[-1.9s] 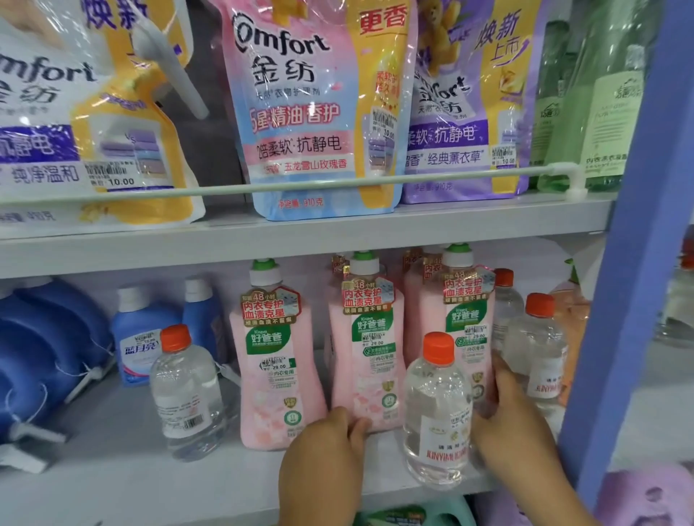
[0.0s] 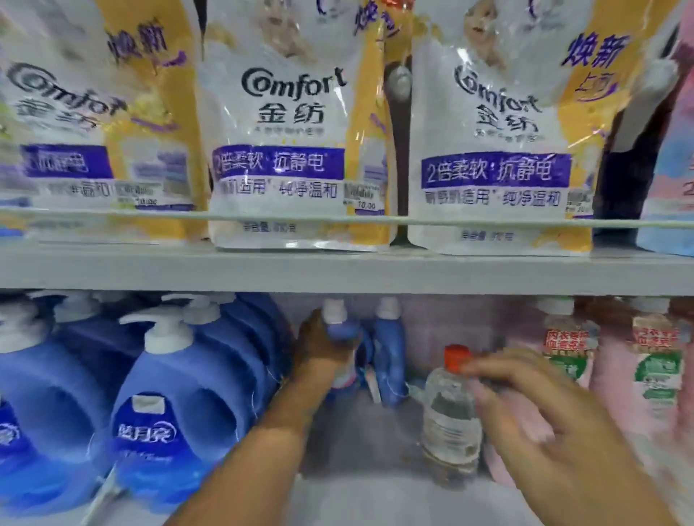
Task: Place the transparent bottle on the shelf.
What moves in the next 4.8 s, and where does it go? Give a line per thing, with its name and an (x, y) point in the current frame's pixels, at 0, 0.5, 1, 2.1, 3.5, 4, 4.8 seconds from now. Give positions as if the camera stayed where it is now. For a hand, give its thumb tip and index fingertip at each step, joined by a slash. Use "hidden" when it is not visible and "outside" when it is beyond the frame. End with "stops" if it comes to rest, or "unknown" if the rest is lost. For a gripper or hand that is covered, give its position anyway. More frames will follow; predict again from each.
clear bottle with red cap: (452, 418) (452, 418) (452, 418) (452, 418) (478, 456) (461, 446) (634, 518)
small blue detergent bottle: hidden (349, 424) (353, 423) (366, 418) (366, 415) (349, 413) (349, 413)
small blue detergent bottle: (389, 352) (387, 357) (385, 361) (350, 363) stops

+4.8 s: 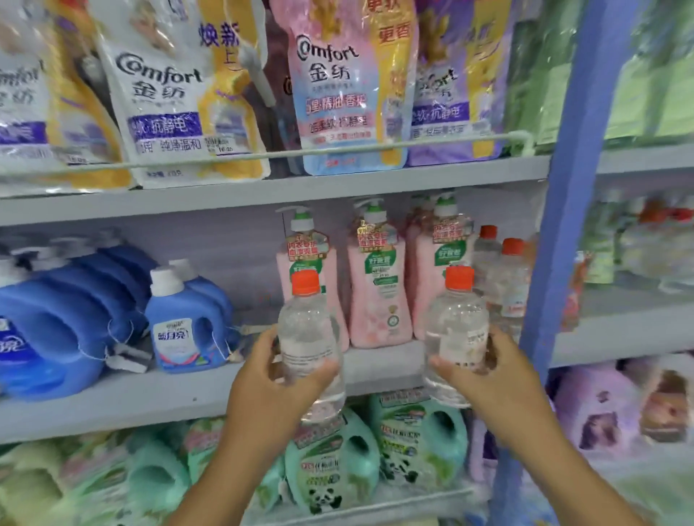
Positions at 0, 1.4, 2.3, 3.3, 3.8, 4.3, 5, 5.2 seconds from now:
clear bottle with red cap: (310, 347) outside (661, 108) hidden hidden outside outside outside
clear bottle with red cap: (457, 338) outside outside outside outside outside outside outside
left hand: (332, 368)/(307, 332) outside (677, 111)/(650, 114) outside outside outside outside outside
right hand: (431, 363)/(453, 332) outside outside outside outside outside outside outside

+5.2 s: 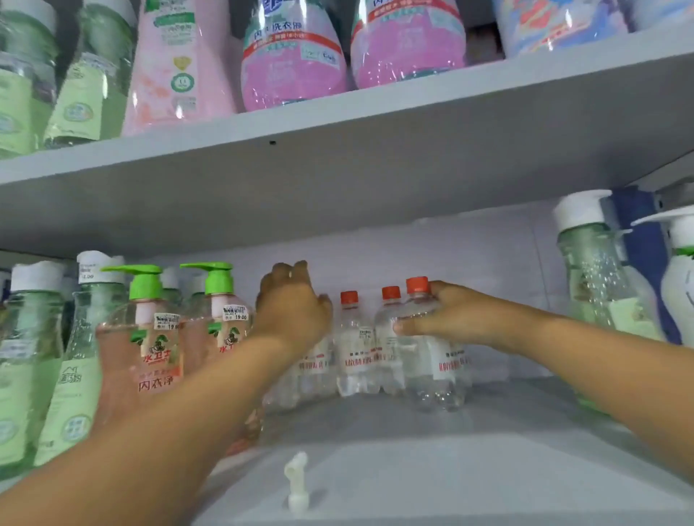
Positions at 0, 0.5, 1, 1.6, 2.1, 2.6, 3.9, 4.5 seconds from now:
clear bottle with red cap: (280, 382) (307, 372) (390, 350) (393, 349) (401, 350) (402, 351) (400, 351) (475, 350)
clear bottle with red cap: (430, 345) (463, 346) (475, 341) (463, 344) (488, 342) (509, 334) (486, 335) hidden
left hand: (322, 294)/(304, 266) (333, 338)/(308, 274) (402, 335)/(380, 307) (401, 353)/(371, 306) (408, 356)/(391, 328) (417, 354)/(396, 324) (419, 353)/(399, 334) (455, 363)/(448, 349)
right hand: (393, 326)/(403, 310) (432, 329)/(437, 310) (452, 328)/(439, 317) (439, 335)/(452, 306) (474, 346)/(484, 321) (494, 336)/(508, 323) (475, 335)/(491, 329) (442, 330)/(455, 323)

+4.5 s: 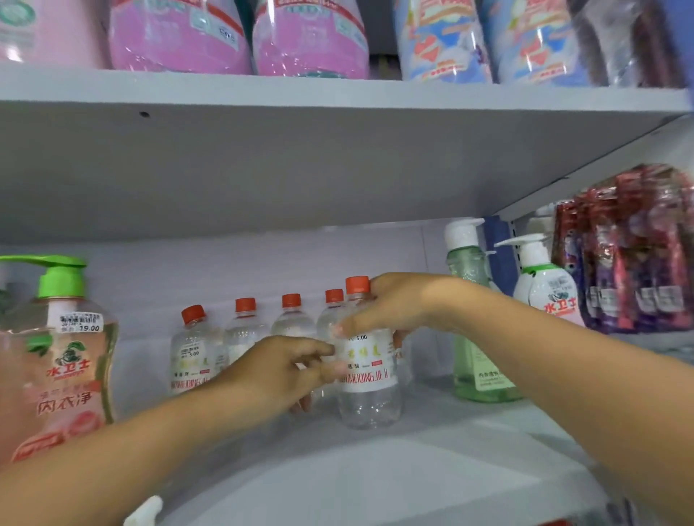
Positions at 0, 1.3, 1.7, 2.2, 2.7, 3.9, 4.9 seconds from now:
clear bottle with red cap: (365, 354) (421, 336) (408, 337) stops
peach bottle with green pump: outside outside outside outside (86, 383) (254, 350) (254, 350)
peach bottle with green pump: (54, 374) (54, 374) (54, 374) (54, 374) (154, 375) (294, 343) (294, 343)
green bottle with white pump: (479, 317) (479, 317) (490, 318) (482, 320) (488, 320) (156, 377) (126, 357)
left hand: (348, 367)/(343, 354) (326, 352)/(334, 347) outside outside (119, 415)/(87, 387) (179, 380)/(175, 345) outside
right hand: (337, 334)/(351, 328) (409, 305)/(410, 281) (441, 269)/(475, 253) (430, 274)/(462, 224) (450, 259)/(468, 194) (133, 271)/(215, 219) (101, 398)/(141, 370)

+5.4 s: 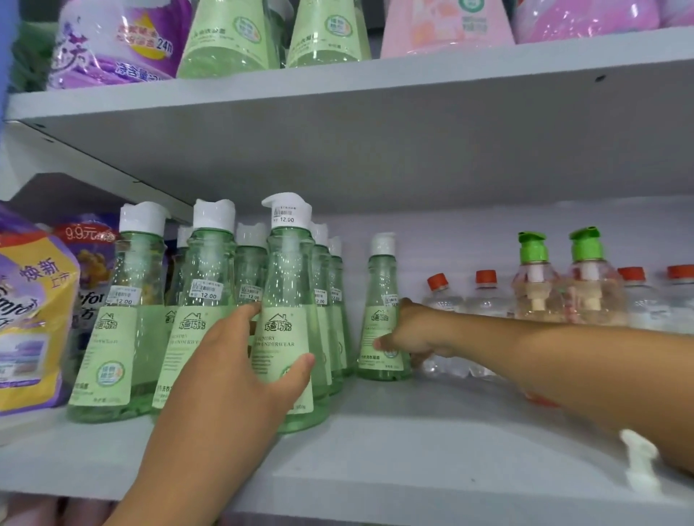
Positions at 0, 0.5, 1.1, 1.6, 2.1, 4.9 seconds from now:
peach bottle with green pump: (539, 309) (539, 309) (511, 322) hidden hidden outside
peach bottle with green pump: (593, 307) (593, 307) (626, 324) hidden hidden outside
left hand: (315, 352)/(260, 291) (488, 297)/(458, 284) (578, 338)/(540, 314) unknown
right hand: (374, 347)/(389, 323) (612, 263)/(625, 255) (627, 351)/(611, 332) unknown

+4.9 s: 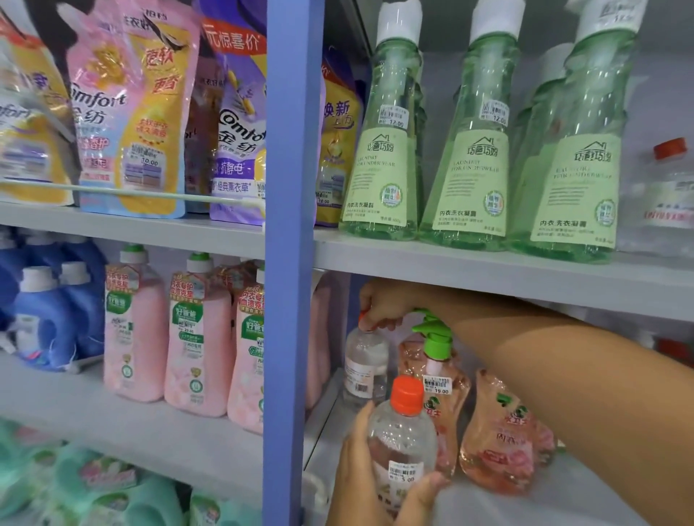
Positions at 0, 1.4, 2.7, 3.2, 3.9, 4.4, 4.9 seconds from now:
clear bottle with red cap: (399, 450) outside outside outside (689, 205) (684, 206) (680, 205)
clear bottle with red cap: (367, 360) (542, 525) outside outside outside outside outside
left hand: (463, 510)/(377, 401) outside outside outside outside outside/(690, 207) outside/(688, 209)
right hand: (364, 325)/(371, 323) (630, 509)/(590, 441) outside outside outside outside outside

